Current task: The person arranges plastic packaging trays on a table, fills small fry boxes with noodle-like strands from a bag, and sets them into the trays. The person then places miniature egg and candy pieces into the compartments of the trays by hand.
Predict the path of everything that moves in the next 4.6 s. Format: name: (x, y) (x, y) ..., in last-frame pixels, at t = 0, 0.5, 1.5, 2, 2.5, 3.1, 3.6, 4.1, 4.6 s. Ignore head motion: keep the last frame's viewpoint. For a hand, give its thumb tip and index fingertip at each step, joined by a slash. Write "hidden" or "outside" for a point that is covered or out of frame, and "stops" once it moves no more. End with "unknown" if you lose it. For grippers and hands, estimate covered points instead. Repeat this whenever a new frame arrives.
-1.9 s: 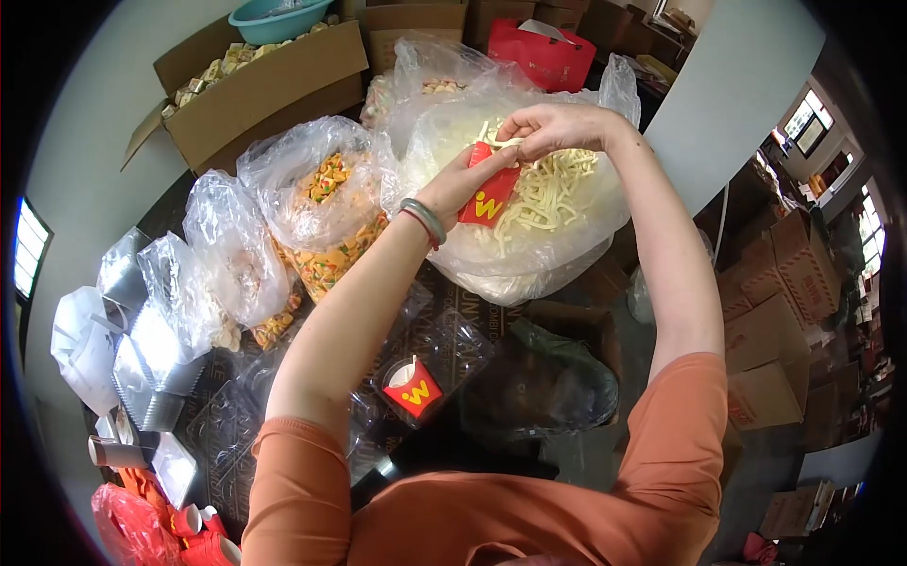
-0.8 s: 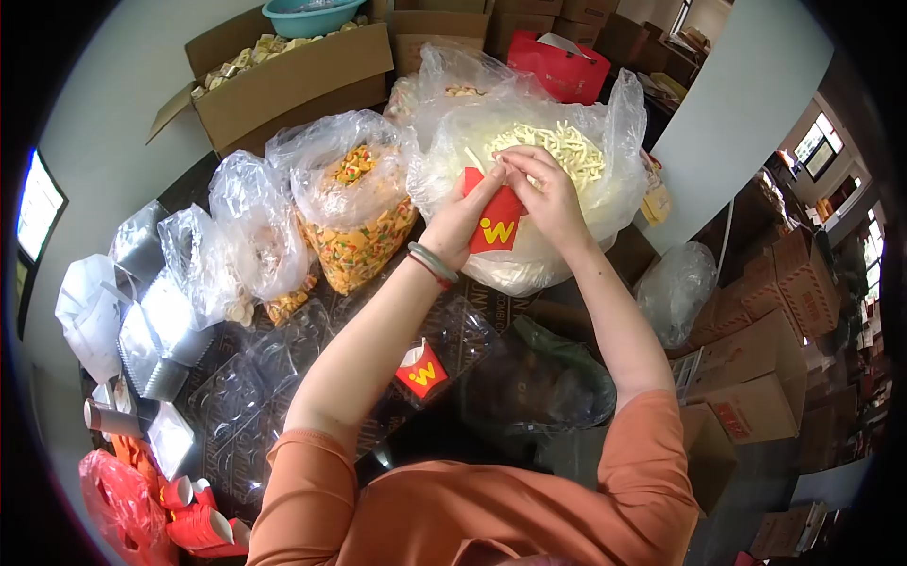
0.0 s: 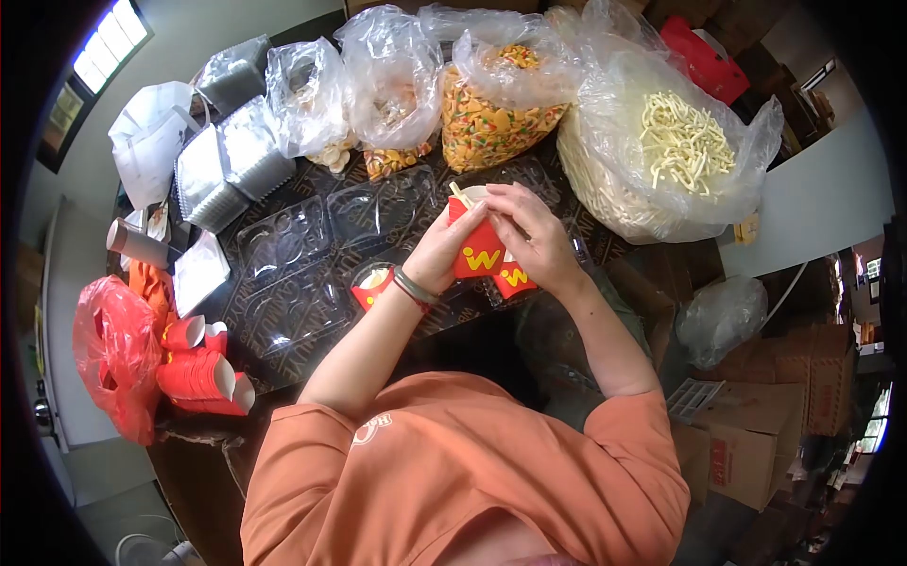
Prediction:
red fry box: (479, 241) (469, 265) (483, 218) stops
red fry box: hidden hidden (509, 239) (666, 138) (671, 136) (663, 134) (659, 127) (666, 145) (631, 143)
stack of red fry boxes: (479, 255) (466, 279) (505, 249) (658, 146) (664, 144) (656, 140) (652, 135) (657, 152) (623, 156)
handful of pale noodle strands: (469, 197) (464, 227) hidden hidden hidden hidden hidden hidden hidden
handful of pale noodle strands: hidden hidden hidden (696, 128) (685, 106) (683, 113) (678, 104) (675, 112) (638, 115)
left hand: (480, 205)/(495, 197) (467, 229)/(479, 229) (509, 202)/(528, 206) (685, 123)/(682, 135) (698, 122)/(690, 128) (689, 113)/(684, 129) (675, 103)/(671, 112) (690, 129)/(683, 135) (641, 113)/(646, 126)
right hand: (500, 217)/(492, 198) (486, 231)/(490, 227) (668, 148)/(684, 147) (697, 137)/(696, 125) (699, 122)/(687, 113) (692, 113)/(680, 112) (697, 115)/(690, 99) (681, 107)/(678, 106) (688, 115)/(679, 109)

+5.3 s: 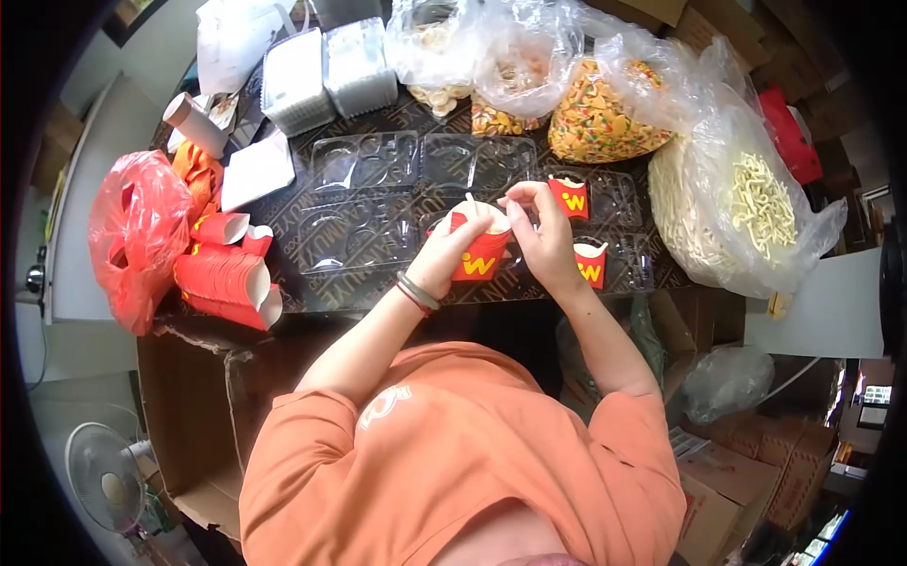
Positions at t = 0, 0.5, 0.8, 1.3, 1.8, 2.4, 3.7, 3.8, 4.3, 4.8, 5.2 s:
red fry box: (479, 243) (438, 189) (453, 160) stops
red fry box: hidden hidden (399, 223) (443, 213) (689, 208) (762, 197) (665, 202) (625, 204) (445, 235) (383, 267) (356, 276)
stack of red fry boxes: (478, 258) (423, 238) (403, 238) (434, 228) (666, 217) (753, 200) (648, 210) (610, 214) (448, 247) (394, 277) (367, 289)
handful of pale noodle strands: (482, 214) (439, 169) (454, 144) hidden hidden hidden hidden hidden hidden hidden hidden
handful of pale noodle strands: hidden hidden hidden hidden (755, 187) (773, 178) (669, 180) (632, 182) (441, 200) (382, 233) (359, 255)
left hand: (488, 213)/(497, 212) (423, 198)/(433, 195) (395, 195)/(412, 196) (423, 193)/(450, 187) (684, 182)/(690, 201) (784, 192)/(775, 194) (668, 168)/(674, 179) (626, 169)/(636, 180) (450, 203)/(466, 197) (384, 237)/(407, 231) (358, 254)/(373, 249)
right hand: (511, 206)/(509, 202) (456, 170)/(456, 168) (463, 139)/(466, 138) (537, 131)/(539, 127) (748, 184)/(759, 178) (778, 202)/(772, 180) (683, 205)/(686, 177) (642, 209)/(648, 174) (468, 216)/(456, 203) (400, 245)/(394, 230) (372, 247)/(374, 239)

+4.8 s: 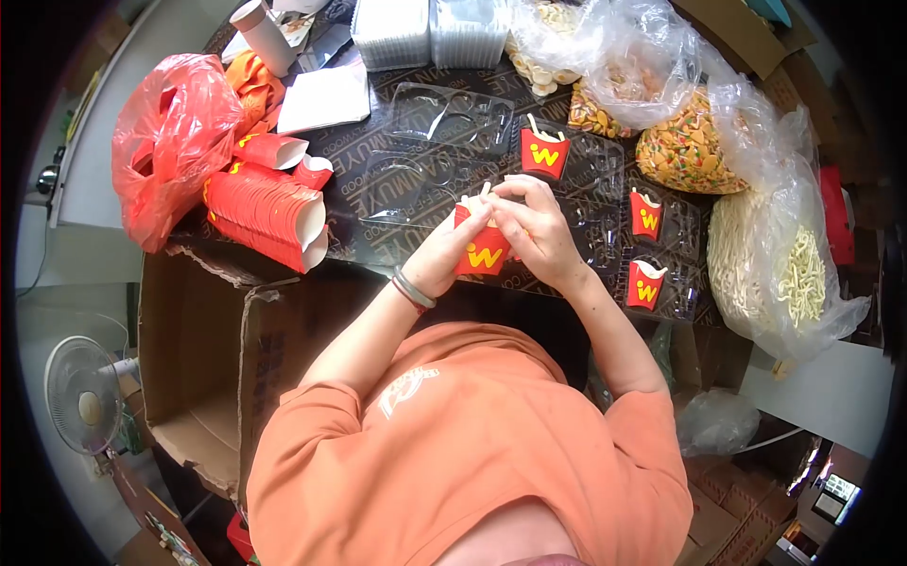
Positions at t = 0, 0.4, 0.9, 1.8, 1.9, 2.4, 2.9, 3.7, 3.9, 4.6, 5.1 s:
red fry box: (482, 241) (444, 242) (403, 170) (398, 190) stops
red fry box: hidden hidden (401, 261) (610, 236) (703, 245) (807, 262) (803, 263) (802, 260) (797, 261) (719, 230) (548, 195)
stack of red fry boxes: (482, 252) (440, 256) (393, 264) (662, 254) (744, 266) (811, 269) (807, 268) (807, 267) (802, 268) (737, 243) (557, 205)
handful of pale noodle strands: (480, 202) (443, 218) (401, 153) hidden hidden hidden hidden hidden hidden hidden hidden
handful of pale noodle strands: hidden hidden hidden hidden (806, 255) (830, 269) (827, 269) (826, 271) (827, 275) (753, 215) (557, 163)
left hand: (485, 208)/(504, 206) (444, 217)/(458, 215) (385, 223)/(403, 220) (642, 221)/(641, 211) (725, 236)/(721, 227) (828, 277)/(818, 265) (825, 267)/(816, 271) (826, 256)/(820, 263) (820, 255)/(813, 261) (742, 197)/(744, 212) (566, 174)/(574, 169)
right hand: (499, 220)/(494, 203) (462, 213)/(464, 205) (420, 149)/(422, 147) (803, 238)/(815, 248) (797, 246)/(805, 251) (832, 282)/(835, 267) (827, 263)/(823, 250) (828, 268)/(824, 254) (813, 275)/(823, 252) (749, 237)/(753, 220) (575, 199)/(570, 176)

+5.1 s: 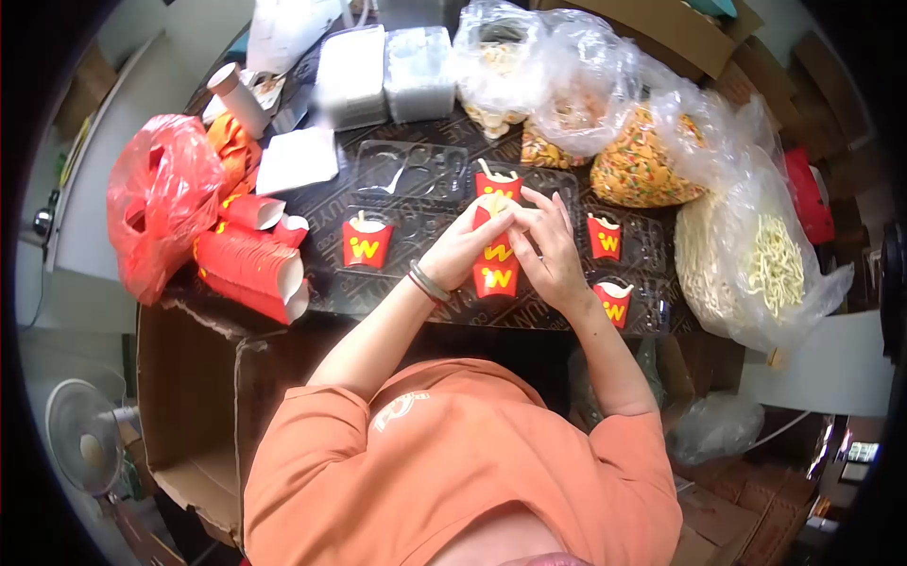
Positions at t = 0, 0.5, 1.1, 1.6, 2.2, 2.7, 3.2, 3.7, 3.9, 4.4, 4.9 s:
red fry box: (495, 235) (381, 173) (430, 215) (354, 225) (313, 168) (382, 163) (387, 174) stops
stack of red fry boxes: (495, 245) (383, 179) (427, 224) (364, 233) (316, 177) (257, 217) (268, 217) (300, 209) (313, 207) stops
handful of pale noodle strands: (495, 205) hidden hidden hidden (314, 148) (380, 146) (374, 151) hidden hidden hidden hidden
handful of miniature fried eggs: hidden hidden hidden hidden hidden hidden hidden hidden hidden (497, 34) (531, 145)
left hand: (506, 214)/(516, 207) (376, 148)/(375, 150) (436, 187)/(433, 183) (347, 193)/(358, 190) (299, 159)/(314, 140) (259, 206)/(260, 191) (278, 216)/(267, 176) (496, 62)/(500, 56) (511, 47)/(495, 48) (502, 34)/(498, 35) (537, 111)/(542, 117)
right hand: (516, 235)/(510, 215) (470, 226)/(464, 217) (461, 195)/(457, 190) (358, 191)/(370, 186) (318, 144)/(329, 145) (380, 139)/(387, 139) (406, 145)/(408, 141) (577, 183)/(578, 176) (612, 212)/(612, 205) (601, 231)/(602, 225) (586, 201)/(583, 196)

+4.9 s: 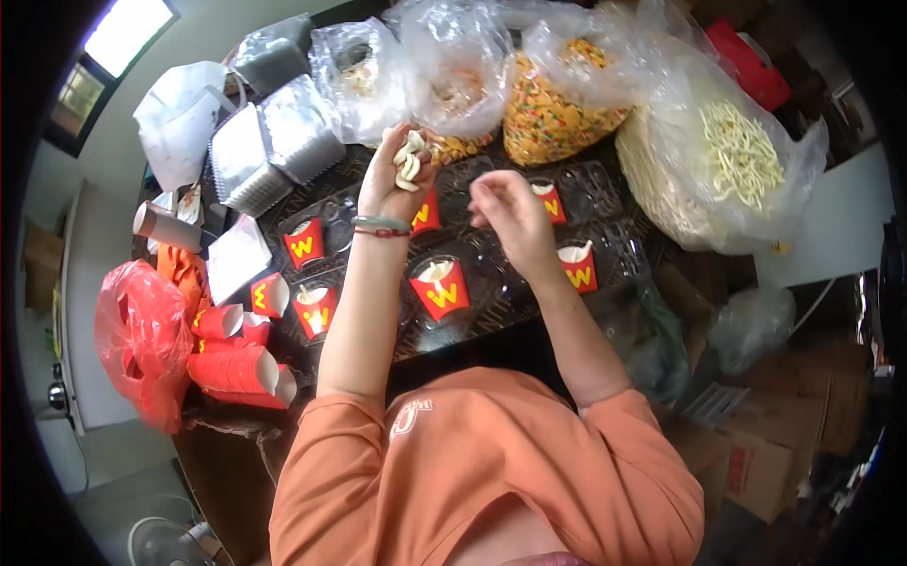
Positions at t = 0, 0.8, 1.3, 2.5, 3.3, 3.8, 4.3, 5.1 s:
handful of miniature fried eggs: (410, 160) (527, 230) (571, 254) (573, 245) (548, 232) (521, 228) (483, 232) (425, 243)
miniature fried egg: hidden (608, 207) hidden (589, 235) (618, 228) (598, 241) stops
miniature fried egg: hidden hidden hidden hidden (537, 302) (537, 302) (534, 296) (467, 250)
left hand: (399, 124)/(407, 127) (524, 196)/(535, 202) (577, 227)/(584, 228) (593, 240)/(594, 239) (558, 223)/(559, 230) (528, 215)/(529, 218) (486, 216)/(491, 218) (423, 230)/(434, 228)
right hand: (477, 195)/(475, 189) (624, 214)/(621, 206) (602, 235)/(601, 230) (606, 241)/(602, 229) (629, 234)/(626, 228) (593, 267)/(594, 260) (543, 298)/(540, 292) (470, 243)/(474, 238)

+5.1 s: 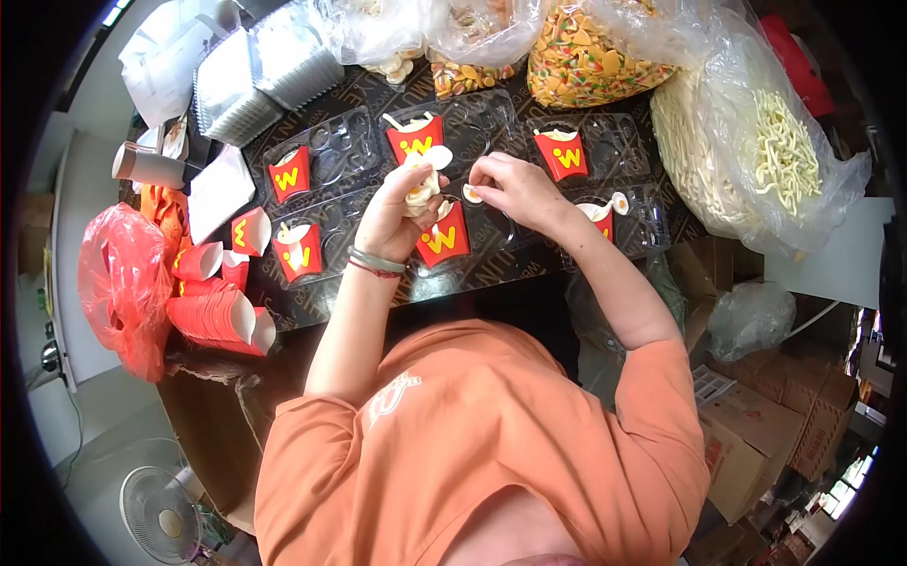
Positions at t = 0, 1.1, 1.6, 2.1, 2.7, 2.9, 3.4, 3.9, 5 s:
handful of miniature fried eggs: (424, 181) (448, 184) (464, 186) (427, 201) (293, 228) (283, 231) (283, 251) (278, 255) hidden
miniature fried egg: (438, 157) (451, 113) stops
miniature fried egg: hidden (449, 159) (592, 124) (588, 129) (588, 129) (588, 129) (588, 129) (588, 129) hidden
miniature fried egg: hidden hidden hidden (442, 182) (308, 131) (307, 132) (306, 136) (306, 136) hidden
miniature fried egg: hidden hidden hidden hidden hidden hidden (299, 202) (328, 223) (332, 221)
left hand: (423, 166)/(436, 164) (457, 169)/(469, 161) (453, 154)/(481, 153) (414, 173)/(440, 160) (274, 214)/(291, 195) (262, 221)/(277, 200) (266, 235)/(277, 212) (260, 239)/(272, 218) outside
right hand: (477, 185)/(482, 180) (456, 155)/(457, 151) (595, 120)/(598, 119) (450, 178)/(451, 171) (313, 132)/(313, 124) (312, 143)/(313, 138) (296, 204)/(297, 202) (323, 219)/(321, 213) (468, 11)/(474, 14)

